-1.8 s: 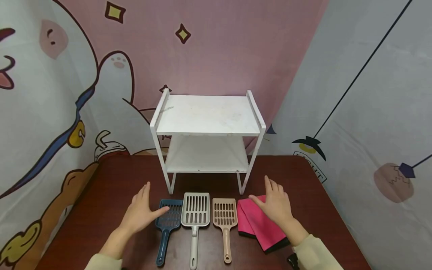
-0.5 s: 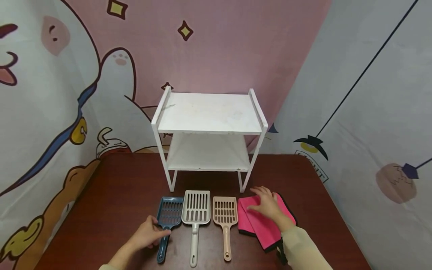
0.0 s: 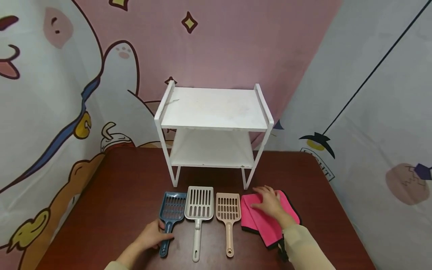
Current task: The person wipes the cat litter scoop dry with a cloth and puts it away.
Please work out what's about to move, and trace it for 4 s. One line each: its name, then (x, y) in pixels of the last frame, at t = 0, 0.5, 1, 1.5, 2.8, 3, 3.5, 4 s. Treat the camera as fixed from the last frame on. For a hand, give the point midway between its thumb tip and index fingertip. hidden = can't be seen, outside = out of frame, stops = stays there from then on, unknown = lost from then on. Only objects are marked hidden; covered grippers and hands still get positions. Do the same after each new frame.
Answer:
blue litter scoop: (171, 217) (171, 217) (168, 211) (170, 205) (197, 194) (200, 193) (205, 194) (209, 196)
pink cloth with black trim: (267, 218) (268, 218) (268, 219) (267, 215) (250, 204) (244, 205) (235, 203) (232, 207)
left hand: (172, 235) (172, 238) (166, 227) (162, 221) (185, 210) (189, 208) (196, 209) (203, 210)
right hand: (257, 198) (258, 201) (268, 199) (272, 194) (264, 186) (258, 187) (244, 184) (238, 183)

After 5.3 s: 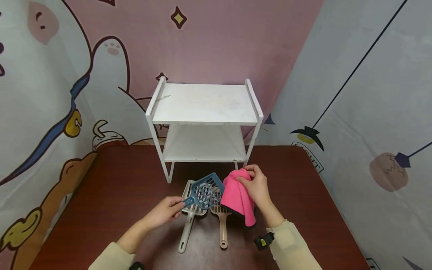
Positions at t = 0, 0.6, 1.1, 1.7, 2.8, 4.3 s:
blue litter scoop: (202, 195) (202, 205) (202, 209) (206, 204) (197, 198) (199, 181)
pink cloth with black trim: (238, 197) (231, 190) (216, 200) (237, 198) (216, 200) (243, 192)
left hand: (191, 208) (191, 212) (199, 211) (194, 209) (196, 202) (189, 191)
right hand: (243, 173) (234, 172) (212, 188) (237, 182) (214, 196) (248, 173)

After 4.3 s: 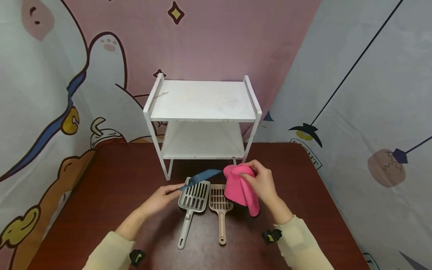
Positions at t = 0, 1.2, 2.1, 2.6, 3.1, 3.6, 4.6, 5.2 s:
blue litter scoop: (198, 178) (199, 188) (205, 198) (206, 201) (207, 195) (204, 180) (190, 144) (176, 119)
pink cloth with black trim: (241, 189) (217, 195) (231, 189) (222, 195) (244, 193) stops
left hand: (188, 188) (195, 194) (197, 200) (201, 202) (194, 197) (190, 188) (179, 164) (174, 144)
right hand: (246, 171) (221, 181) (235, 172) (221, 180) (242, 175) (248, 174) stops

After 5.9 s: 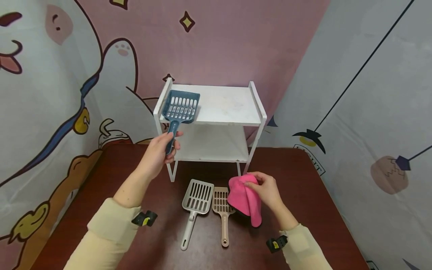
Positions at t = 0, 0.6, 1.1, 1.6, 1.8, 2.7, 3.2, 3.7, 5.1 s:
blue litter scoop: (178, 115) (179, 113) (180, 111) (179, 106) (179, 104) (180, 98) stops
left hand: (182, 134) (173, 130) (178, 130) (183, 121) (183, 120) (182, 118) (180, 133) (184, 171) (192, 217)

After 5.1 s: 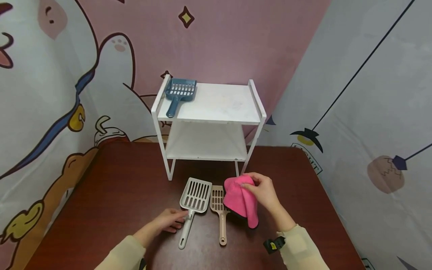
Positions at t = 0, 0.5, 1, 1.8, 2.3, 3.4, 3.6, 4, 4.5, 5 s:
white litter scoop: (192, 207) (193, 207) (193, 206) (189, 199) (187, 196) (190, 196) (191, 194) (193, 192) (197, 183) (206, 180)
pink cloth with black trim: (241, 199) (241, 199) (240, 198) (241, 198) (241, 198) (242, 198) (242, 198) (242, 197) (234, 198) (224, 200)
left hand: (190, 216) (193, 216) (194, 214) (191, 209) (186, 206) (183, 207) (183, 206) (185, 203) (190, 194) (201, 192)
right hand: (247, 180) (247, 181) (246, 180) (246, 180) (247, 180) (247, 180) (248, 180) (249, 178) (244, 179) (234, 180)

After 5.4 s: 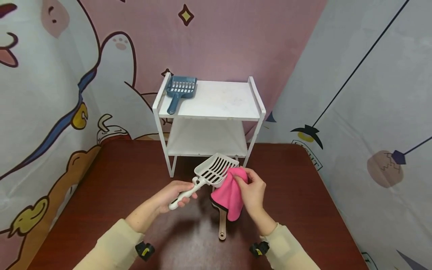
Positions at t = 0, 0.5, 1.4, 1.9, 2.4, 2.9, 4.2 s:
white litter scoop: (207, 176) (205, 181) (209, 201) (210, 199) (210, 198) (211, 204) (205, 190)
pink cloth with black trim: (229, 193) (240, 186) (228, 192) (226, 193) (240, 197) (238, 184) (229, 193)
left hand: (201, 190) (195, 192) (203, 206) (207, 204) (203, 204) (202, 209) (199, 196)
right hand: (241, 171) (253, 166) (231, 175) (227, 180) (241, 178) (246, 165) (226, 197)

